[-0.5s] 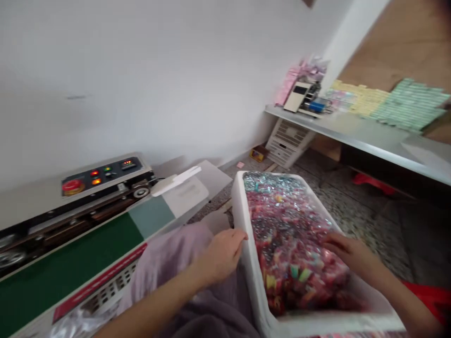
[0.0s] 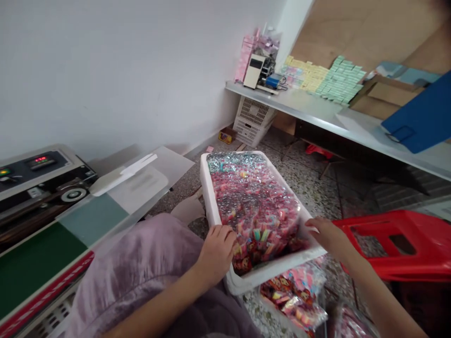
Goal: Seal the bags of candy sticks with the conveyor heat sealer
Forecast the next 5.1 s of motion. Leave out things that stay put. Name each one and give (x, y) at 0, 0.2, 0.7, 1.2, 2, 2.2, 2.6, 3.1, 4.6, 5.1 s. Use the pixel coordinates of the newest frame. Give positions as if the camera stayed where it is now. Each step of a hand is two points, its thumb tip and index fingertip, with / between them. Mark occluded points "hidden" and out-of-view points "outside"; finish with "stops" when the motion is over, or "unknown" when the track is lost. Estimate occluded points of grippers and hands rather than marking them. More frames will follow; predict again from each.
stack of candy stick bags: hidden hidden hidden hidden hidden hidden (248, 250) (251, 248) (257, 245) (263, 239)
left hand: (235, 244)/(238, 240) (248, 246)/(251, 243) (239, 239)/(233, 216) (242, 247)/(243, 228) (242, 249)/(242, 230) (244, 245)/(240, 225) (244, 248)/(239, 232) (245, 255)/(243, 240) (252, 248)/(252, 241) (256, 232)/(254, 222)
right hand: (309, 232)/(303, 231) (308, 239)/(299, 227) (293, 237)/(283, 226) (258, 232)/(245, 214) (256, 239)/(260, 241) (254, 241)/(259, 245) (252, 246)/(254, 244) (264, 238)/(253, 233) (265, 238)/(259, 238) (273, 225)/(267, 222)

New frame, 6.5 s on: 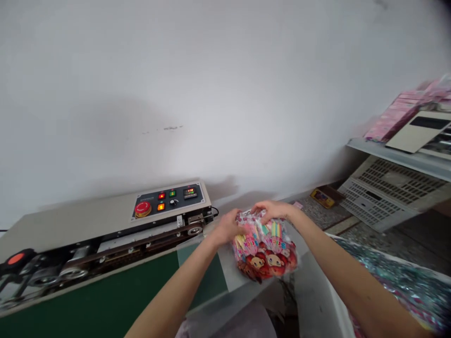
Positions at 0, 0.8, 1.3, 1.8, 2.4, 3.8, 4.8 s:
stack of candy stick bags: (264, 246) (262, 244) (257, 245) (256, 248) (256, 252) (256, 252) (256, 245)
bag of pink candy sticks: hidden hidden hidden (234, 242) (222, 245) (211, 262) (53, 326)
bag of yellow candy sticks: hidden hidden hidden hidden hidden (229, 251) (214, 258)
left hand: (247, 233)/(244, 215) (254, 239)/(254, 227) (243, 266)/(250, 247) (232, 246)/(220, 219) (228, 234)/(224, 228) (224, 274)/(221, 248) (222, 269)/(224, 248)
right hand: (262, 223)/(253, 214) (253, 197)/(250, 203) (252, 229)/(249, 225) (239, 215)/(241, 218) (224, 215)/(229, 217) (231, 223)/(238, 220) (244, 238)/(238, 227)

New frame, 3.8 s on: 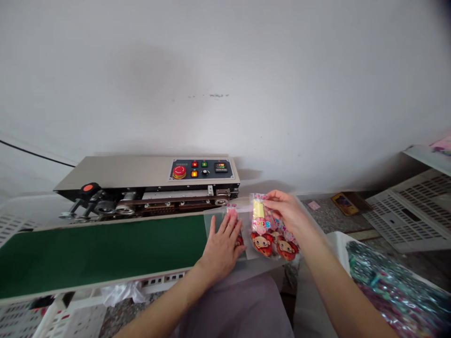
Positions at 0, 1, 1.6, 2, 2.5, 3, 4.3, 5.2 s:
stack of candy stick bags: (283, 235) (280, 227) (276, 227) (281, 225) (278, 227) (281, 224) (283, 228) (284, 229)
bag of pink candy sticks: (233, 231) (115, 242) (115, 242) hidden hidden hidden hidden hidden
bag of yellow candy sticks: (261, 225) (237, 228) (207, 231) (153, 238) (153, 238) hidden hidden hidden
bag of pink candy sticks: hidden hidden (244, 228) (246, 229) (223, 230) hidden hidden hidden
bag of pink candy sticks: hidden hidden hidden hidden (245, 227) (241, 226) (220, 231) hidden
left hand: (243, 243)/(242, 222) (243, 239)/(246, 222) (222, 235)/(223, 220) (237, 230)/(243, 217) (237, 229)/(239, 220) (249, 234)/(249, 216) (228, 219)/(228, 226) (223, 221)/(225, 219)
right hand: (262, 202)/(267, 201) (268, 218)/(262, 207) (249, 226)/(246, 210) (256, 227)/(253, 213) (245, 231)/(242, 215) (253, 224)/(251, 213) (247, 226)/(249, 214) (240, 230)/(240, 213)

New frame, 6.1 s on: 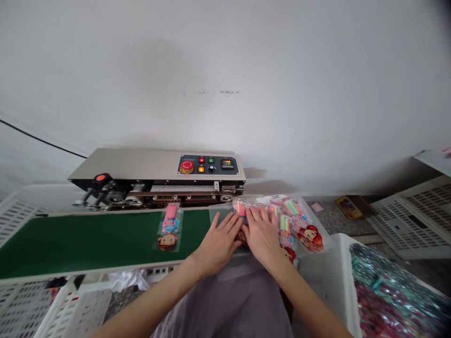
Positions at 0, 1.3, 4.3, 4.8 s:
stack of candy stick bags: (288, 227) (272, 233) (288, 228) (289, 229)
left hand: (240, 240)/(244, 222) (248, 235)/(249, 215) unknown
right hand: (245, 224)/(246, 210) (280, 191)/(284, 182) (252, 207)/(245, 200) (236, 232)/(232, 217)

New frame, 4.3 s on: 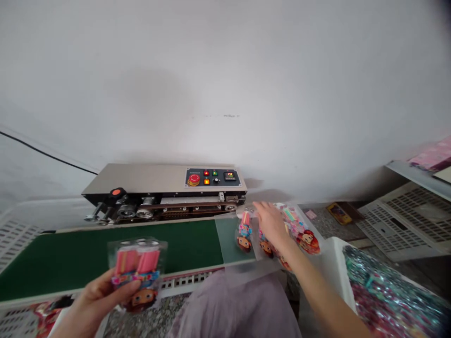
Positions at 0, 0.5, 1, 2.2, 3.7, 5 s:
bag of pink candy sticks: (245, 231) (240, 233) (214, 235) (214, 235) hidden hidden
bag of pink candy sticks: hidden (166, 271) (187, 260) (243, 232) (103, 245) hidden
bag of pink candy sticks: hidden (181, 279) (199, 267) (263, 238) (206, 235) hidden
bag of pink candy sticks: hidden hidden hidden hidden (261, 235) (247, 232)
right hand: (255, 214)/(248, 209) (241, 239)/(237, 225) (228, 231)/(221, 226) (269, 220)/(271, 224) (263, 225)/(259, 216) (249, 215)/(242, 216)

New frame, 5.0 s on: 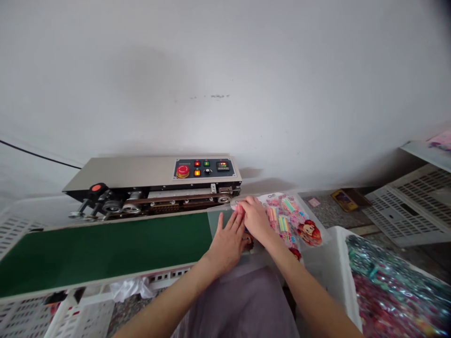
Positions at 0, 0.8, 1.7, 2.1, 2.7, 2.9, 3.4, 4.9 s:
stack of candy stick bags: (290, 223) (287, 222) (288, 222) (284, 225) (280, 225) (284, 222) stops
bag of pink candy sticks: (242, 225) (215, 226) hidden hidden hidden hidden hidden hidden
bag of pink candy sticks: hidden (242, 226) (87, 242) (87, 242) hidden hidden hidden hidden
bag of pink candy sticks: hidden hidden (243, 224) (243, 227) (198, 228) (173, 231) (173, 231) hidden
bag of multicolored candy sticks: hidden hidden hidden hidden (244, 230) (245, 231) (245, 229) (223, 227)
left hand: (246, 238)/(247, 219) (218, 234)/(220, 218) (249, 232)/(248, 217) (246, 238)/(245, 217) (216, 228)/(218, 216) (240, 233)/(243, 220) (247, 245)/(246, 221) (232, 239)/(230, 217)
right hand: (244, 208)/(237, 209) (248, 227)/(243, 213) (243, 207)/(239, 207) (262, 219)/(256, 208) (241, 224)/(239, 211) (248, 224)/(247, 212) (245, 212)/(239, 205) (250, 229)/(250, 216)

